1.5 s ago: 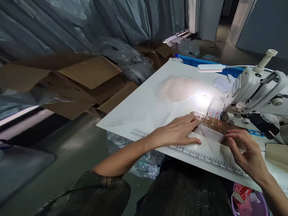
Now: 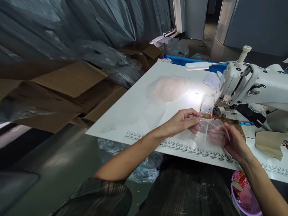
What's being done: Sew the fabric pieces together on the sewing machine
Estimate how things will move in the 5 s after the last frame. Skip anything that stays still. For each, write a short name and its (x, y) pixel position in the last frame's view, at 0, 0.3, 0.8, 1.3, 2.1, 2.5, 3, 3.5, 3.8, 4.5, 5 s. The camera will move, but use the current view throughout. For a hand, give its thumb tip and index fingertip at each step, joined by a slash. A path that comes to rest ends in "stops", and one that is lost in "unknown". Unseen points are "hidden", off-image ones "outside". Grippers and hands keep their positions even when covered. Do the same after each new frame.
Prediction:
sheer pale pink fabric piece: (209, 132) (207, 132) (203, 124) (202, 120) (204, 126) (207, 125) (207, 124) (207, 124) (207, 124) (207, 123) (206, 121)
left hand: (204, 121)/(201, 119) (203, 120)/(202, 118) (205, 111)/(207, 112) (207, 101)/(207, 103) (209, 116)/(211, 115) (209, 119)/(209, 120) (207, 119)/(205, 122) (207, 119)/(207, 123) (207, 120)/(206, 123) (208, 122)/(206, 124) (206, 115)/(206, 116)
right hand: (222, 123)/(216, 130) (211, 131)/(209, 126) (213, 117)/(212, 117) (214, 117)/(214, 120) (212, 121)/(210, 121) (218, 119)/(214, 117) (215, 122)/(209, 116) (216, 121)/(210, 116) (215, 122)/(210, 117) (218, 123)/(210, 120) (216, 128)/(208, 123)

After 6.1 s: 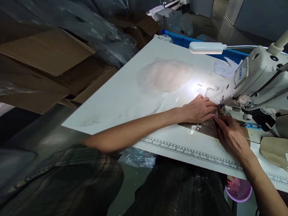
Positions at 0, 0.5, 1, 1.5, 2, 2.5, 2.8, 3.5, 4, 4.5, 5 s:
left hand: (214, 115)/(215, 112) (213, 115)/(216, 112) (213, 115)/(216, 112) (213, 115)/(214, 115) (212, 121)/(211, 123) (210, 124)/(212, 124) (210, 124)/(212, 123) (209, 124)/(213, 125) (208, 125)/(212, 125) stops

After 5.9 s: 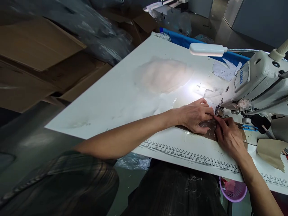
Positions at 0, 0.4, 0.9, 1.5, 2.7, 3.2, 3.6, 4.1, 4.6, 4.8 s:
sheer pale pink fabric piece: (208, 120) (208, 117) (207, 112) (207, 111) (181, 86) hidden hidden hidden hidden hidden
sheer pale pink fabric piece: hidden hidden hidden hidden hidden (185, 120) (207, 130) (212, 131) (202, 149) (197, 136)
left hand: (208, 128)/(211, 122) (210, 126)/(209, 119) (210, 125)/(211, 114) (213, 121)/(213, 109) (198, 98)/(198, 98) (190, 129)/(183, 132) (211, 122)/(213, 123) (214, 123)/(215, 128) (209, 144)/(209, 142) (207, 122)/(203, 124)
right hand: (217, 125)/(214, 116) (218, 124)/(214, 116) (228, 115)/(221, 121) (227, 131)/(226, 121) (222, 136)/(222, 124) (223, 137)/(222, 124) (225, 135)/(223, 125) (231, 135)/(225, 129) (211, 151)/(210, 156) (209, 137)/(209, 143)

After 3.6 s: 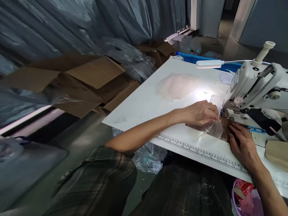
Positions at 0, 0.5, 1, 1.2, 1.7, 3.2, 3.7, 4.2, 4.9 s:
sheer pale pink fabric piece: (212, 128) (216, 129) (206, 141) (202, 132) (206, 120) (211, 124) stops
left hand: (215, 121)/(217, 122) (217, 121)/(219, 126) (211, 136)/(212, 136) (211, 120)/(207, 122) (216, 107)/(220, 99) (212, 124)/(212, 126) (212, 124)/(213, 125) (212, 124)/(210, 126) (212, 125)/(209, 128)
right hand: (230, 134)/(228, 125) (234, 133)/(229, 128) (213, 142)/(213, 149) (213, 132)/(214, 139) (218, 121)/(215, 116) (222, 124)/(215, 117) (223, 126)/(215, 121) (223, 127)/(215, 121) (223, 131)/(215, 123)

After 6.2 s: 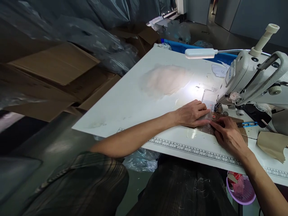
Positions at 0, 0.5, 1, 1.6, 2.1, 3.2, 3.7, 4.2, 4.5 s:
left hand: (209, 122)/(210, 113) (210, 115)/(209, 113) (211, 114)/(213, 109) (211, 115)/(214, 110) (211, 114)/(213, 108) (207, 122)/(209, 121) (214, 121)/(209, 120) (207, 120)/(207, 121) (206, 123)/(208, 122)
right hand: (216, 128)/(208, 121) (217, 126)/(210, 119) (218, 125)/(211, 117) (217, 124)/(211, 117) (217, 124)/(211, 116) (219, 122)/(211, 116) stops

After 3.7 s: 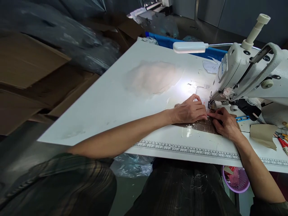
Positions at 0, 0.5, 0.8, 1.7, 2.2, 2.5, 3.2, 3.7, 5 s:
sheer pale pink fabric piece: (202, 115) (202, 115) (202, 116) (202, 116) (201, 117) (202, 117) (202, 116) (202, 113) (200, 108)
left hand: (208, 118)/(203, 118) (202, 118)/(202, 119) (201, 121)/(202, 120) (205, 117)/(202, 118) (202, 123)/(202, 120) (201, 122)/(204, 119) (201, 125)/(201, 120) (201, 123)/(204, 118) (204, 121)/(204, 106)
right hand: (214, 118)/(206, 113) (213, 118)/(205, 113) (214, 118)/(206, 114) (214, 118)/(205, 113) (214, 118)/(205, 113) (213, 119)/(205, 113) (213, 119)/(206, 113) (212, 116)/(207, 110) (224, 111)/(219, 108)

